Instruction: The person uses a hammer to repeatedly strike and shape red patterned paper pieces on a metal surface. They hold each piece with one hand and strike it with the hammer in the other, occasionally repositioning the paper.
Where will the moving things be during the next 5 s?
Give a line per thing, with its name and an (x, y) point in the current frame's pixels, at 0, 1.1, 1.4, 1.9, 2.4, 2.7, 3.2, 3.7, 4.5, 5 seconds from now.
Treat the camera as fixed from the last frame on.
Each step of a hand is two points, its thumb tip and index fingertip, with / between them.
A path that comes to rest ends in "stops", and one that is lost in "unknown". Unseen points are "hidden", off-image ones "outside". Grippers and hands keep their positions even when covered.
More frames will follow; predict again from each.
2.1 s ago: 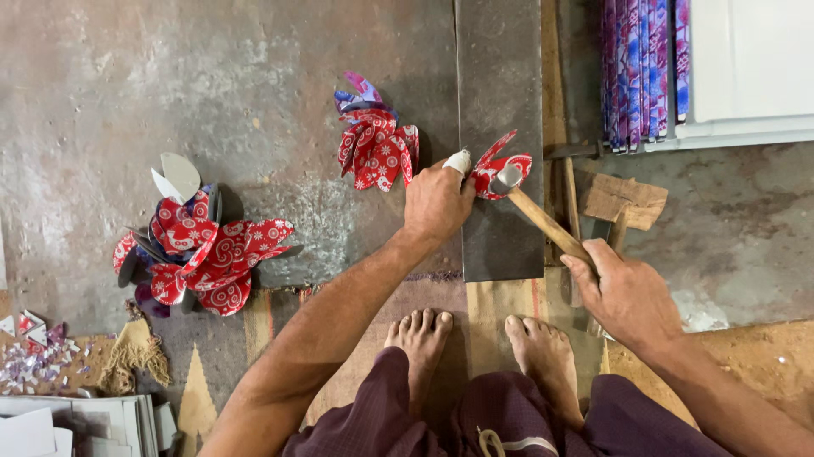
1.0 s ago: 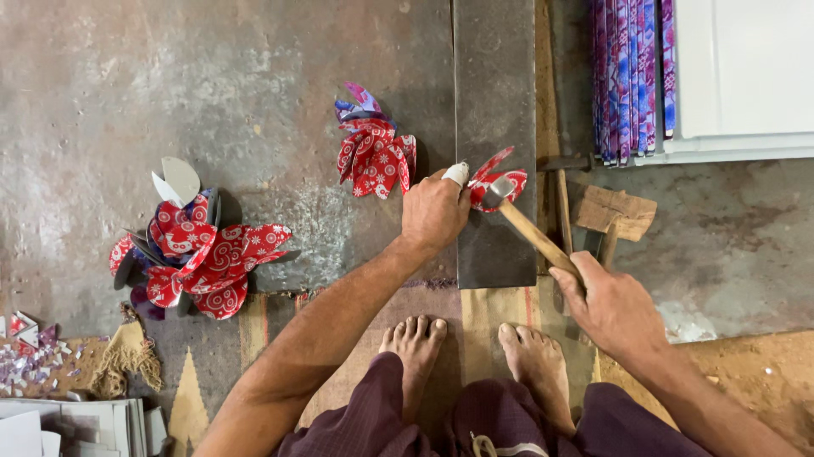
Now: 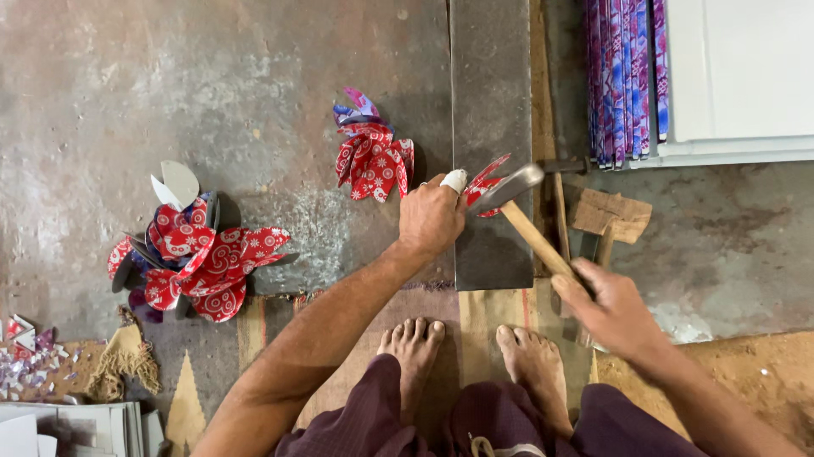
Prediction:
steel hammer with wooden handle: (544, 249) (527, 311) (527, 311) (527, 311) (531, 318) (553, 293) (527, 250) (538, 255) (523, 271) (538, 291)
red patterned paper piece: (485, 188) (462, 195) (444, 209) (442, 214) (454, 226) (454, 226) (453, 228) (454, 229) (297, 177) (183, 244)
left hand: (465, 196)/(460, 184) (455, 179)/(460, 168) (451, 191)/(440, 195) (447, 198)/(439, 198) (462, 215)/(449, 211) (461, 213)/(448, 208) (464, 212)/(450, 210) (460, 206)/(452, 208) (276, 173)/(277, 174) (263, 175)/(254, 174)
right hand: (558, 282)/(561, 282) (577, 272)/(564, 259) (546, 235)/(537, 234) (469, 223)/(475, 217) (533, 337)/(550, 329) (561, 315)/(571, 312) (539, 273)/(553, 269) (552, 261)/(547, 283) (545, 286)/(552, 287) (569, 265)/(554, 262)

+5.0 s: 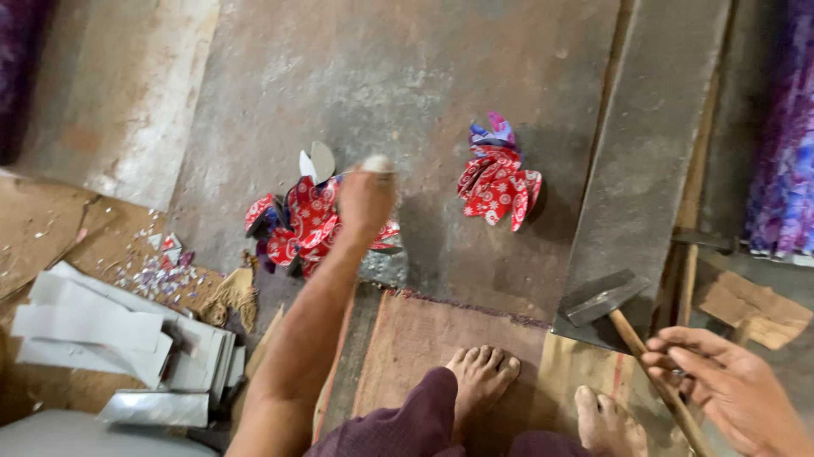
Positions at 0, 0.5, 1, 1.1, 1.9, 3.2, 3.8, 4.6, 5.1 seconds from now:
steel hammer with wooden handle: (640, 353) (640, 353) (640, 353) (640, 353) (640, 353) (683, 322) (790, 370) (636, 378) (636, 378)
red patterned paper piece: (496, 192) (500, 213) (499, 163) (524, 167) (616, 230) (616, 240) (617, 240) (579, 252) (568, 243)
left hand: (392, 175)/(385, 172) (502, 196)/(507, 191) (486, 187)/(485, 180) (509, 194)/(508, 196) (586, 230)/(575, 222) (587, 235)/(580, 228) (586, 237)/(581, 227) (569, 237)/(573, 211) (565, 231)/(566, 217)
right hand: (684, 350)/(665, 341) (675, 388)/(658, 374) (665, 321)/(651, 317) (649, 286)/(645, 285) (649, 343)/(666, 349) (685, 360)/(702, 352) (730, 379)/(727, 387) (692, 356)/(679, 338) (662, 298)/(655, 293)

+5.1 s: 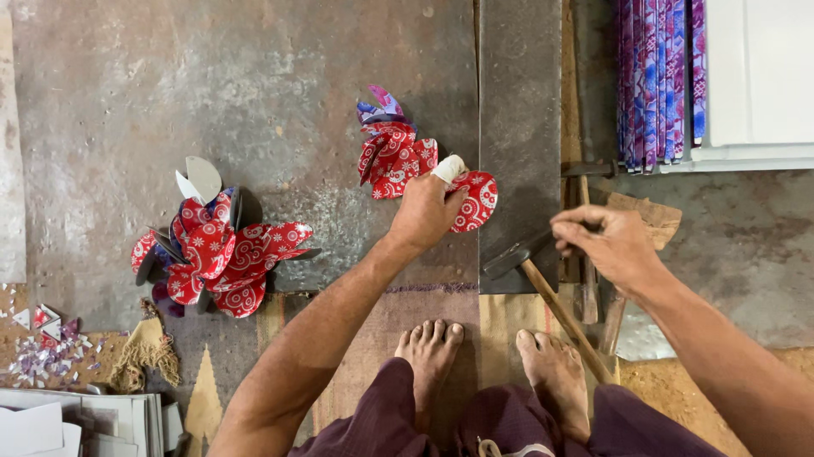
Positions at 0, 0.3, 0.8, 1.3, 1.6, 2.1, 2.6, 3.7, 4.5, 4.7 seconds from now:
steel hammer with wooden handle: (555, 305) (555, 305) (555, 305) (570, 287) (577, 256) (562, 250) (630, 267) (559, 310) stops
red patterned paper piece: (469, 201) (471, 199) (485, 199) (492, 205) (494, 208) (492, 209) (494, 209) (467, 212) (449, 215) (458, 215)
left hand: (465, 190)/(462, 176) (466, 188)/(458, 177) (483, 190)/(474, 175) (487, 196)/(481, 183) (484, 202)/(486, 183) (479, 202)/(488, 183) (479, 206)/(488, 185) (464, 214)/(465, 192) (453, 196)/(448, 200) (463, 199)/(456, 198)
right hand: (561, 229)/(555, 226) (506, 214)/(514, 207) (555, 270)/(565, 270) (578, 309)/(592, 315) (591, 286)/(596, 272) (579, 281)/(588, 270) (620, 291)/(622, 296) (569, 278)/(558, 269) (491, 228)/(498, 219) (491, 230)/(497, 219)

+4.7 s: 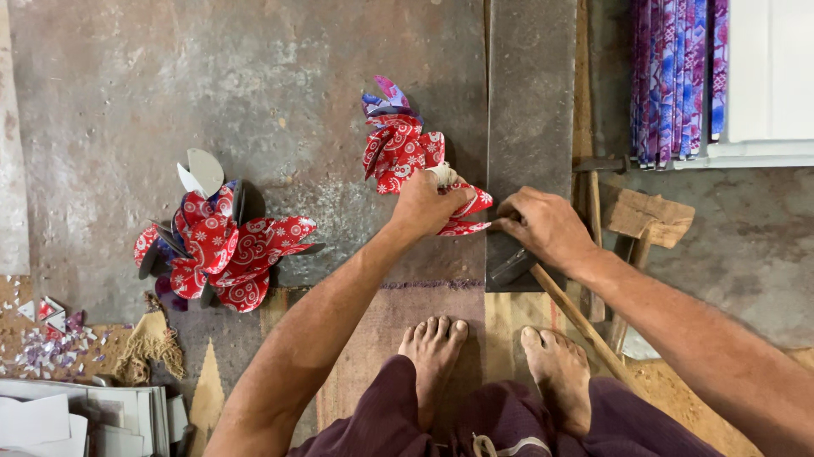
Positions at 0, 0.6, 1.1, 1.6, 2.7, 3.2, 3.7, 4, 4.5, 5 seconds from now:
steel hammer with wooden handle: (568, 310) (568, 303) (582, 251) (564, 258) (555, 294) (555, 294) (555, 294) (555, 294) (555, 294) (579, 276)
red patterned paper piece: (464, 209) (481, 224) (481, 225) (482, 226) (300, 235) (288, 226) stops
red patterned paper piece: (401, 161) (401, 161) (401, 161) (401, 161) (401, 161) (401, 161) (391, 153) (440, 167) (488, 195) (495, 198)
left hand: (469, 193)/(462, 192) (486, 212)/(472, 204) (487, 211)/(472, 206) (485, 210)/(475, 206) (312, 203)/(306, 203) (386, 157)/(381, 146) (365, 135)/(361, 135) (436, 163)/(430, 141) (483, 186)/(478, 168) (488, 187)/(485, 164)
right hand: (498, 225)/(504, 214) (563, 321)/(589, 317) (594, 284)/(599, 282) (575, 281)/(590, 276) (575, 268)/(576, 278) (545, 335)/(529, 335) (541, 236)/(544, 235) (506, 206)/(509, 199) (550, 309)/(569, 291) (584, 299)/(592, 307)

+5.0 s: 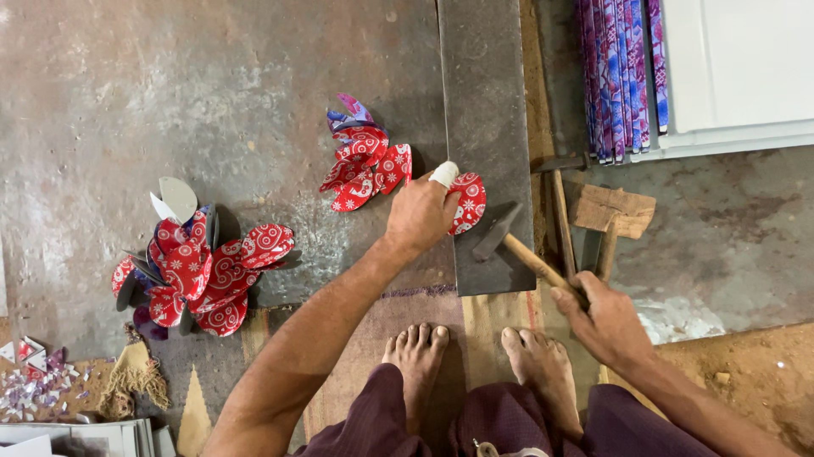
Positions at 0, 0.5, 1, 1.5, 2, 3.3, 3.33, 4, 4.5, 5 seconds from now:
steel hammer with wooden handle: (546, 273) (537, 244) (536, 241) (548, 243) (530, 243) (549, 301) (549, 301) (549, 301) (550, 300) (562, 280)
red patterned paper piece: (463, 203) (467, 205) (468, 206) (469, 207) (469, 208) (440, 209) (449, 205) (452, 154) (483, 176) (484, 180)
left hand: (456, 192)/(452, 170) (453, 198)/(460, 179) (456, 199)/(462, 182) (455, 198)/(463, 182) (454, 203)/(464, 184) (444, 193)/(445, 167) (443, 190)/(445, 174) (437, 178)/(436, 181) (460, 187)/(450, 185) (461, 192)/(451, 188)
right hand: (560, 294)/(569, 302) (553, 274)/(563, 266) (554, 273)/(562, 265) (556, 271)/(565, 263) (553, 277)/(562, 265) (573, 265)/(559, 254) (568, 260)/(555, 254) (490, 206)/(488, 201) (543, 305)/(565, 291) (576, 298)/(584, 304)

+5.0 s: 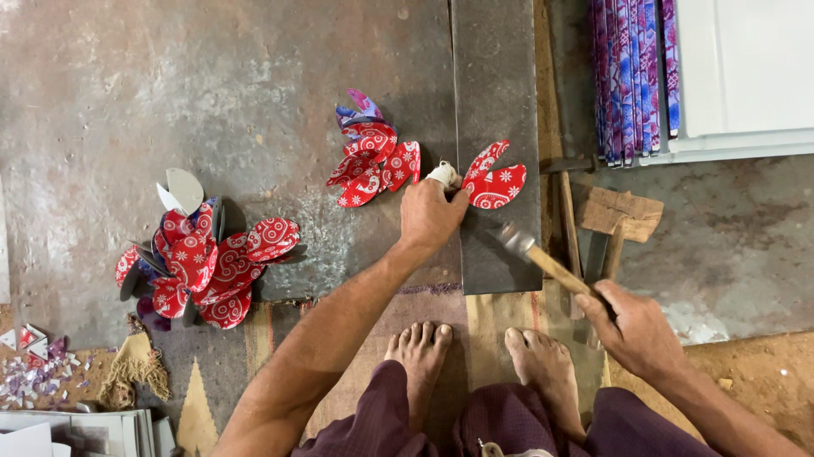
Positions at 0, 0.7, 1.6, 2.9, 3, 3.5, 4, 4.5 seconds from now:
steel hammer with wooden handle: (567, 281) (558, 243) (573, 241) (546, 244) (541, 244) (543, 245) (657, 276) (540, 301)
red patterned paper piece: (492, 179) (494, 185) (492, 187) (496, 190) (497, 190) (496, 192) (496, 193) (496, 206)
left hand: (468, 191)/(458, 186) (470, 191)/(462, 188) (470, 191)/(461, 188) (470, 195)/(463, 186) (470, 195)/(463, 187) (470, 198)/(463, 189) (469, 198)/(462, 191) (482, 191)/(478, 172)
right hand: (580, 299)/(588, 305) (577, 278)/(587, 275) (582, 276)/(590, 274) (569, 277)/(584, 276) (566, 276)/(583, 274) (568, 282)/(580, 279) (583, 282)/(589, 305) (569, 288)/(556, 289)

